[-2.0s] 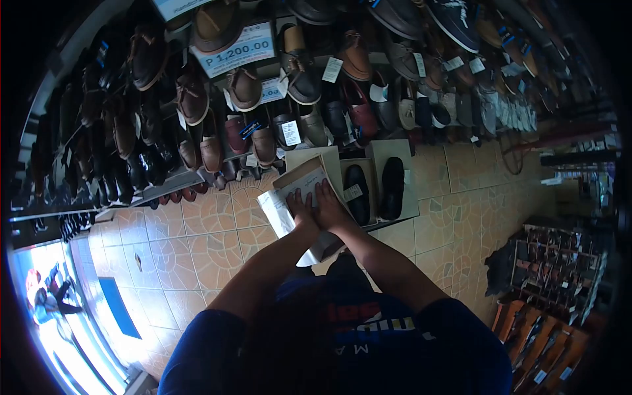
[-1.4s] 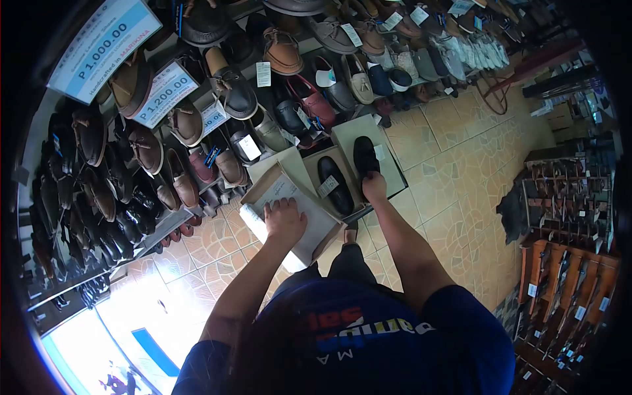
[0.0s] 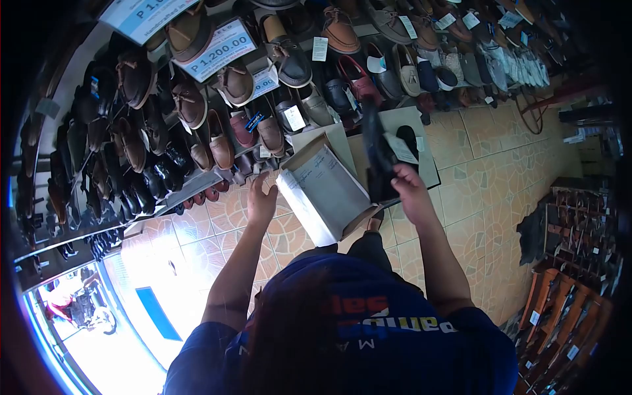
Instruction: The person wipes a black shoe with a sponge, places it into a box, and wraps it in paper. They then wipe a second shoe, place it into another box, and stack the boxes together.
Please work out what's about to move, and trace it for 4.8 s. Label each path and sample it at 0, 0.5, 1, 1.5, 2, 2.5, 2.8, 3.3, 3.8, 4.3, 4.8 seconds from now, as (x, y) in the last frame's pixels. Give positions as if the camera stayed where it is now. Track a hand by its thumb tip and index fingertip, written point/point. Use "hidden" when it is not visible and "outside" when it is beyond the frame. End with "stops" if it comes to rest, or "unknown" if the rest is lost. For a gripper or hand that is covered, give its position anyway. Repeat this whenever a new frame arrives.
black shoe with white tag: (378, 153) (321, 193) (320, 197) (321, 193) hidden hidden hidden hidden hidden hidden hidden
black leather shoe: (407, 141) (407, 141) (407, 141) (407, 141) (407, 141) (407, 141) (407, 141) (406, 149) (411, 154) (335, 189) (317, 194)
printed white wrapping paper: (318, 196) (318, 196) (318, 196) (288, 222) (316, 190) (330, 178) (326, 183) (338, 172) (336, 173) (310, 211) (310, 211)
left hand: (274, 187)/(266, 173) (296, 194)/(277, 170) (296, 193)/(276, 171) (256, 192)/(274, 194) (313, 178)/(331, 166) (345, 198)/(324, 165) (348, 205)/(322, 167) (352, 193)/(330, 162) (343, 189)/(334, 166) (305, 199)/(294, 171) (336, 212)/(329, 167)
right hand: (393, 181)/(387, 171) (342, 203)/(334, 198) (339, 199)/(331, 190) (348, 193)/(346, 183) (386, 176)/(370, 167) (369, 180)/(359, 153) (401, 155)/(397, 136) (405, 165)/(406, 162) (416, 171)/(415, 163) (360, 201)/(352, 189) (352, 197)/(354, 188)

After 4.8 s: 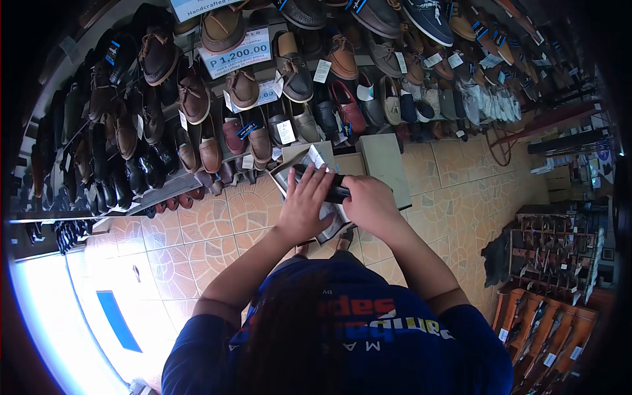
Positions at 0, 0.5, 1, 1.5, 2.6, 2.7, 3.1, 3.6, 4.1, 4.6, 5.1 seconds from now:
black leather shoe: (330, 186) (308, 195) (319, 187) (320, 185) hidden hidden hidden hidden hidden hidden hidden
printed white wrapping paper: (321, 212) (325, 185) (327, 168) (331, 174) (329, 192) (327, 192) (322, 193) (328, 196) (328, 198) (325, 196) hidden
cardboard shoebox lid: (350, 166) (350, 166) (350, 166) (350, 166) (350, 166) (350, 166) (350, 166) (350, 166) (349, 184) (362, 163) (319, 189)
left hand: (330, 213)/(331, 170) (323, 206)/(308, 198) (326, 186)/(317, 191) (324, 232)/(320, 204) (316, 171)/(332, 148) (309, 175)/(326, 161) (305, 187)/(305, 159) (323, 188)/(305, 155) (323, 200)/(312, 167) (331, 211)/(313, 170) (272, 176)/(272, 174)
right hand: (349, 198)/(351, 191) (329, 185)/(319, 172) (347, 206)/(346, 196) (343, 219)/(339, 201) (340, 221)/(336, 212) (338, 225)/(334, 216) (332, 241)/(333, 218) (352, 237)/(350, 222) (353, 215)/(353, 217) (364, 214)/(373, 195) (341, 243)/(327, 229)

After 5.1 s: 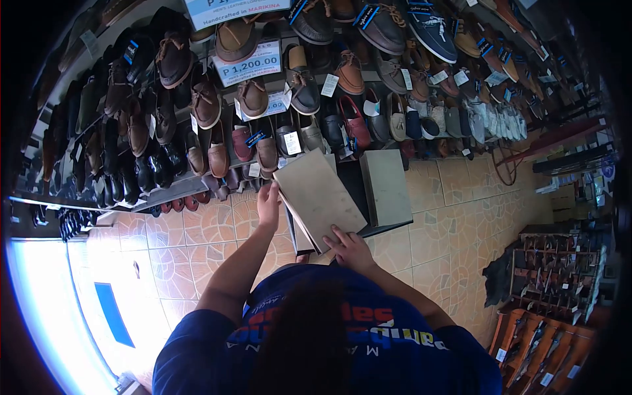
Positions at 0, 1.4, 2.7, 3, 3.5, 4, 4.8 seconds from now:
cardboard shoebox: (312, 210) (316, 210) (393, 187) (393, 187) (393, 187) (393, 187) hidden
cardboard shoebox lid: (320, 199) (317, 203) (401, 182) (401, 182) (401, 182) (401, 182) hidden
cardboard shoebox lid: (327, 169) (327, 169) (314, 201) (347, 169) (424, 194) (461, 211) (404, 152)
cardboard shoebox: hidden hidden (315, 208) (316, 208) (315, 204) (366, 185) (420, 170)
left hand: (275, 184)/(276, 182) (302, 207)/(299, 203) (307, 220)/(298, 219) (307, 186)/(315, 197) (301, 218)/(296, 201) (342, 206)/(345, 196) (415, 173)/(401, 160)
right hand: (338, 253)/(325, 238) (351, 226)/(354, 219) (337, 235)/(338, 231) (388, 199)/(384, 193) (441, 229)/(445, 223) (470, 241)/(473, 237) (421, 220)/(420, 197)

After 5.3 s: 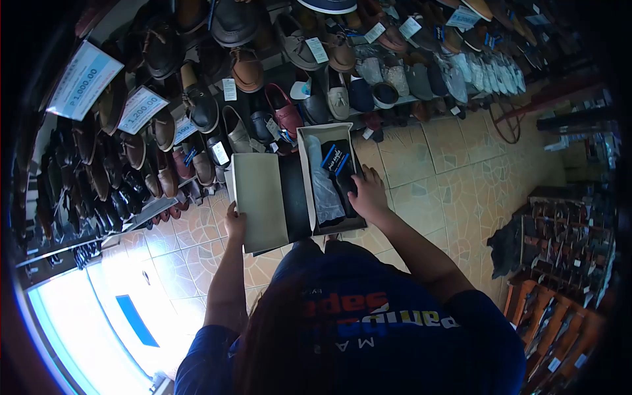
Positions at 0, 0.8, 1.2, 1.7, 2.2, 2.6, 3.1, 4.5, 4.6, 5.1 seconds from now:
black loafer with blue tag: (342, 176) (351, 181) (385, 179) (361, 185) (284, 188) (251, 184) (259, 164) (226, 152) (235, 128) (286, 120)
crumpled white tissue wrap: (322, 185) (322, 185) (329, 174) (299, 171) (328, 175) stops
small dark blue sponge: hidden hidden hidden hidden hidden hidden (387, 86) (418, 87) (427, 93) (354, 121)
left hand: (242, 215)/(236, 202) (326, 207)/(321, 168) (315, 194)/(320, 183) (262, 179)/(273, 174) (294, 212)/(282, 178) (266, 209)/(265, 200) (240, 149)/(253, 138) (213, 140)/(228, 116) (218, 132)/(238, 109) (175, 153)/(288, 106)
right hand: (350, 194)/(355, 176) (367, 185)/(362, 186) (405, 189)/(392, 185) (379, 197)/(365, 192) (307, 208)/(305, 184) (272, 208)/(270, 182) (371, 96)/(374, 92) (428, 91)/(420, 86) (439, 98)/(430, 90) (362, 148)/(368, 84)

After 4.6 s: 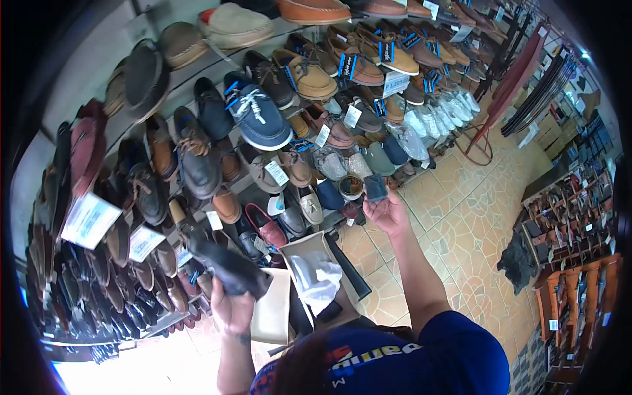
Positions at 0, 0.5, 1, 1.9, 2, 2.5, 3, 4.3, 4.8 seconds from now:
black loafer with blue tag: (225, 263) (243, 298) (228, 336) (229, 359) (231, 357) (217, 355) (214, 353) (201, 329) (198, 339)
small dark blue sponge: (375, 188) (289, 281) (255, 325) (258, 317) (262, 318) (253, 331) (208, 364) (218, 389) (221, 361)
left hand: (212, 279)/(221, 261) (189, 314)/(249, 273) (165, 348)/(236, 313) (185, 380)/(253, 325) (194, 385)/(256, 321) (162, 368)/(220, 332) (165, 373)/(225, 330) (251, 364)/(241, 345) (231, 356)/(230, 346)
right hand: (386, 188)/(377, 184) (299, 297)/(285, 265) (275, 327)/(250, 328) (283, 327)/(256, 333) (279, 327)/(253, 335) (268, 334)/(250, 335) (232, 368)/(206, 373) (244, 392)/outside (233, 370)/(215, 371)

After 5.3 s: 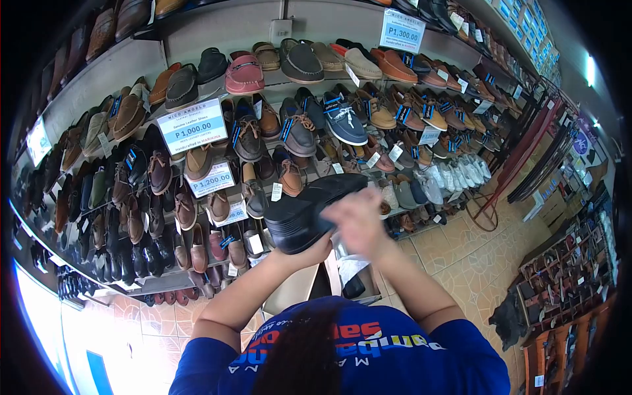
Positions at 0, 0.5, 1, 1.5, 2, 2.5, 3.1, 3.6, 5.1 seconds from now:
black loafer with blue tag: (311, 211) (312, 214) (320, 223) (327, 247) (326, 245) (321, 219) (327, 211) (322, 215) (320, 169)
small dark blue sponge: (324, 216) (349, 200) (386, 190) (440, 213) (439, 212) (372, 199) (299, 232) (335, 222) (321, 236)
left hand: (324, 240)/(335, 227) (323, 238)/(338, 215) (338, 250)/(353, 228) (337, 272)/(360, 257) (349, 278)/(373, 256) (339, 239)/(361, 213) (325, 218)/(327, 211) (334, 226)/(329, 222) (267, 168)/(307, 154)
right hand: (339, 222)/(328, 213) (359, 206)/(349, 195) (393, 192)/(390, 181) (438, 217)/(447, 203) (436, 216)/(442, 200) (382, 206)/(373, 194) (323, 235)/(311, 228) (352, 223)/(340, 217) (337, 236)/(332, 227)

